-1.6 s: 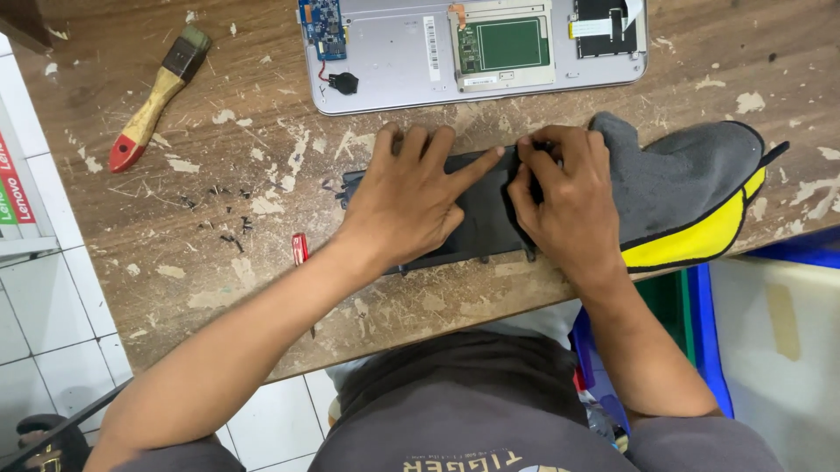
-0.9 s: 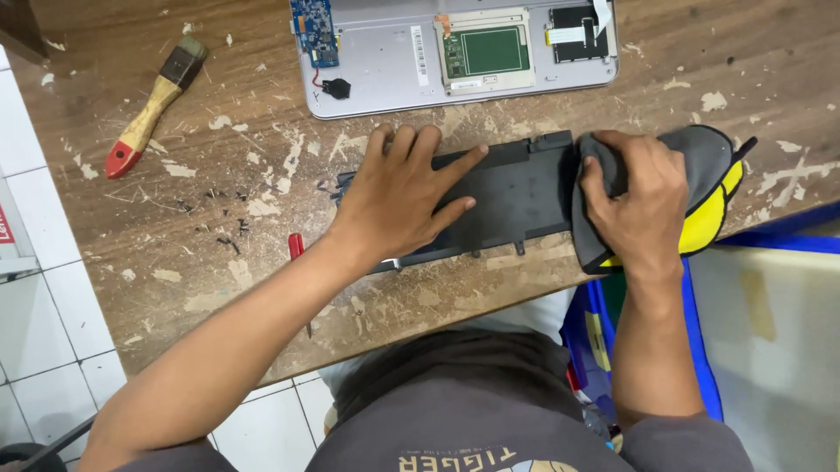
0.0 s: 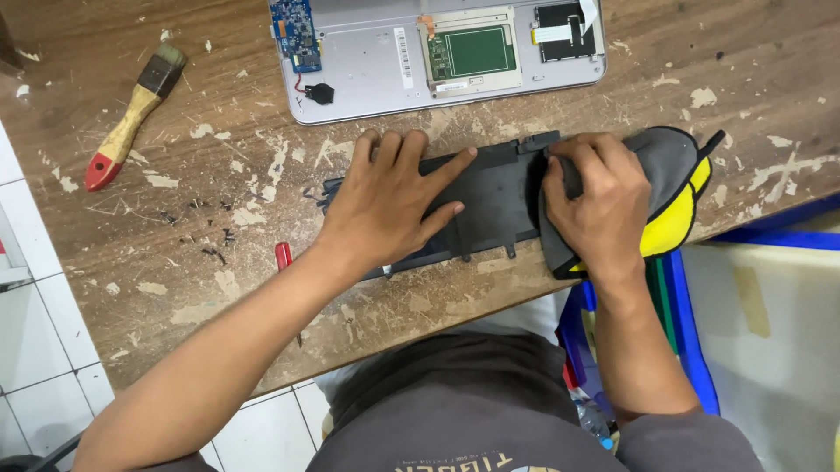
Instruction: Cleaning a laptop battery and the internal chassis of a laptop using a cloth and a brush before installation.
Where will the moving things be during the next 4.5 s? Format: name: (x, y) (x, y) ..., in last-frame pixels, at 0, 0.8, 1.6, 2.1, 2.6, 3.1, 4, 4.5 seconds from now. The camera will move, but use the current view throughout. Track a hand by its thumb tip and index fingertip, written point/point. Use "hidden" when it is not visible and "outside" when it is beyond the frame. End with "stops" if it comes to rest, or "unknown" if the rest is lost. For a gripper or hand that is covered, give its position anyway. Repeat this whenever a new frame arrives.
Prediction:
gray and yellow microfiber cloth: (637, 199) (662, 195) (630, 181) (646, 193) (635, 215) (583, 205) (591, 200) (584, 189)
left hand: (461, 206)/(468, 145) (459, 207)/(468, 146) (458, 207)/(465, 148) (455, 206)/(463, 148) (452, 201)/(454, 152) (453, 202)/(455, 154) (450, 205)/(449, 164) (448, 203)/(448, 161)
right hand: (559, 155)/(557, 150) (609, 135)/(605, 133) (535, 148)/(532, 148) (582, 135)/(576, 132) (559, 162)/(557, 157) (489, 167)/(484, 161) (510, 172)/(505, 163) (491, 152)/(489, 147)

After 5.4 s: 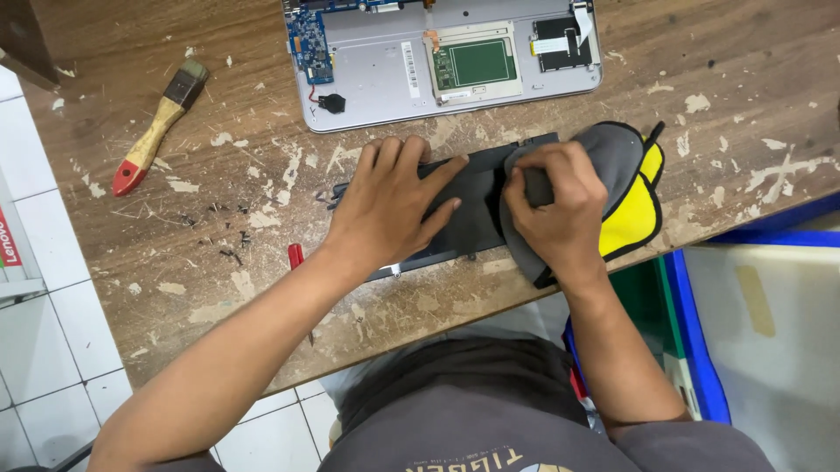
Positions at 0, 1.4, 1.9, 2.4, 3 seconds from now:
gray and yellow microfiber cloth: (596, 197) (572, 191) (551, 187) (524, 181) (499, 216)
left hand: (456, 205)/(453, 167) (418, 196)/(435, 135) (379, 163)/(396, 104) (386, 162)/(401, 111) (390, 156)/(412, 125)
right hand: (521, 170)/(516, 167) (484, 170)/(476, 164) (469, 164)/(458, 164) (434, 193)/(428, 191) (416, 250)/(410, 252)

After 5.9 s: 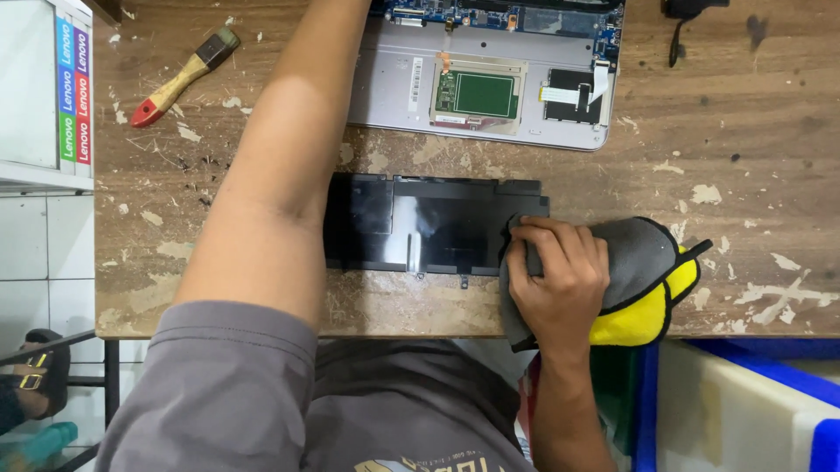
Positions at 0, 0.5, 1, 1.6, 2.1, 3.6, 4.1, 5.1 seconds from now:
gray and yellow microfiber cloth: (609, 278) (608, 282) (597, 280) (525, 265) (416, 234) (375, 193) (380, 230) (491, 250)
right hand: (525, 231)/(514, 234) (524, 232)/(513, 237) (517, 235)/(513, 230) (447, 246)/(436, 253) (338, 233)/(333, 219) (296, 222)/(300, 227) (297, 257)/(303, 265) (403, 212)/(400, 214)

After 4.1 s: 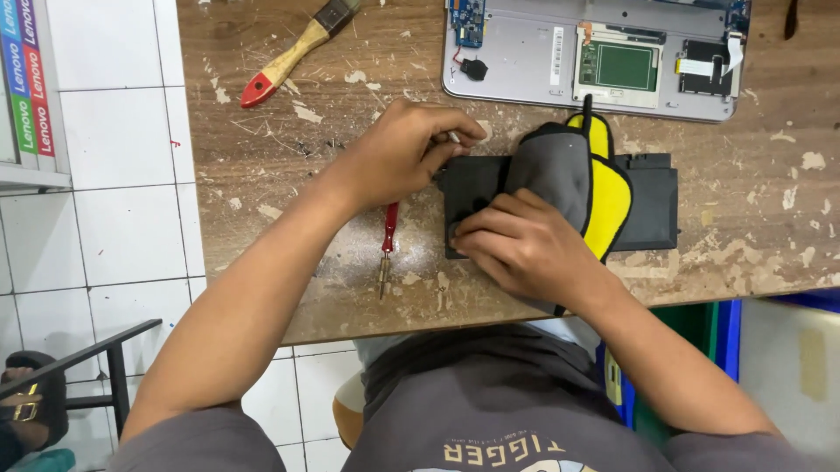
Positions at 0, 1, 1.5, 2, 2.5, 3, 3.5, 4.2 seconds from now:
gray and yellow microfiber cloth: (562, 207) (658, 221) (744, 239) (635, 206) (729, 252) (749, 255) (693, 224) (674, 232)
left hand: (459, 149)/(482, 142) (476, 197)/(495, 162) (476, 198)/(493, 156) (474, 199)/(492, 158) (479, 200)/(498, 158) (473, 196)/(491, 155) (476, 199)/(494, 156) (480, 198)/(497, 158)
right hand: (458, 242)/(462, 250) (552, 188)/(553, 190) (665, 172)/(665, 174) (531, 175)/(528, 174) (650, 193)/(650, 190) (668, 201)/(664, 203) (596, 182)/(594, 180) (572, 222)/(568, 224)

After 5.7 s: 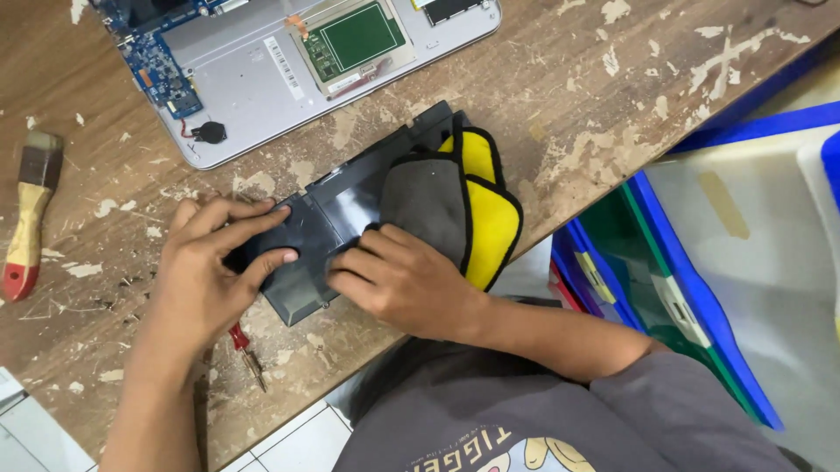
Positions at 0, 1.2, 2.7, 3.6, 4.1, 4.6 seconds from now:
gray and yellow microfiber cloth: (444, 220) (384, 231) (439, 179) (479, 189) (363, 248) (561, 148)
right hand: (339, 270)/(336, 274) (288, 294)/(282, 310) (327, 192)/(322, 198) (392, 213)/(378, 221) (267, 310)/(256, 323) (461, 129)/(460, 137)

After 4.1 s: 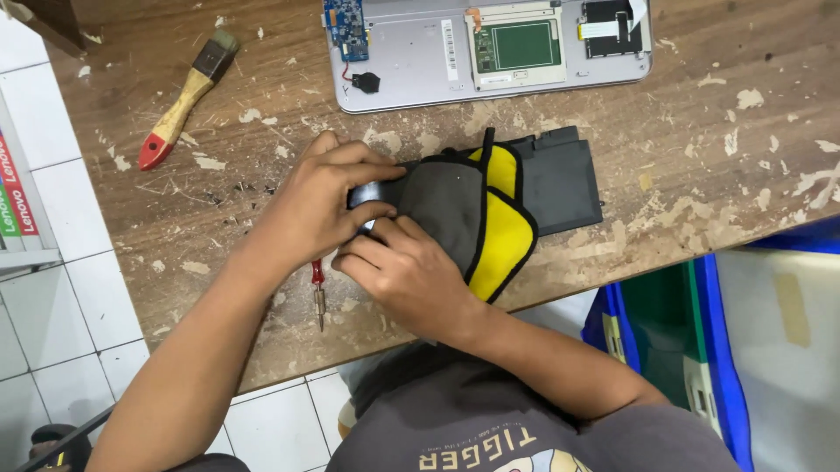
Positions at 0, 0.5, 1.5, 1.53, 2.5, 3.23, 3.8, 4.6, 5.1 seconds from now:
gray and yellow microfiber cloth: (466, 229) (682, 199) (601, 214) (588, 217) (506, 234) (521, 206) (465, 188) (628, 211) (530, 196)
left hand: (393, 216)/(403, 172) (394, 222)/(404, 174) (395, 220)/(404, 171) (395, 220)/(404, 171) (398, 217)/(402, 173) (367, 178)/(394, 173) (354, 168)/(379, 161) (379, 207)/(383, 158) (382, 241)/(396, 173)
right hand: (360, 256)/(347, 264) (587, 155)/(585, 161) (505, 186)/(492, 187) (491, 194)/(478, 197) (396, 250)/(392, 259) (413, 196)/(401, 199) (360, 206)/(355, 207) (540, 177)/(542, 179) (434, 192)/(423, 176)

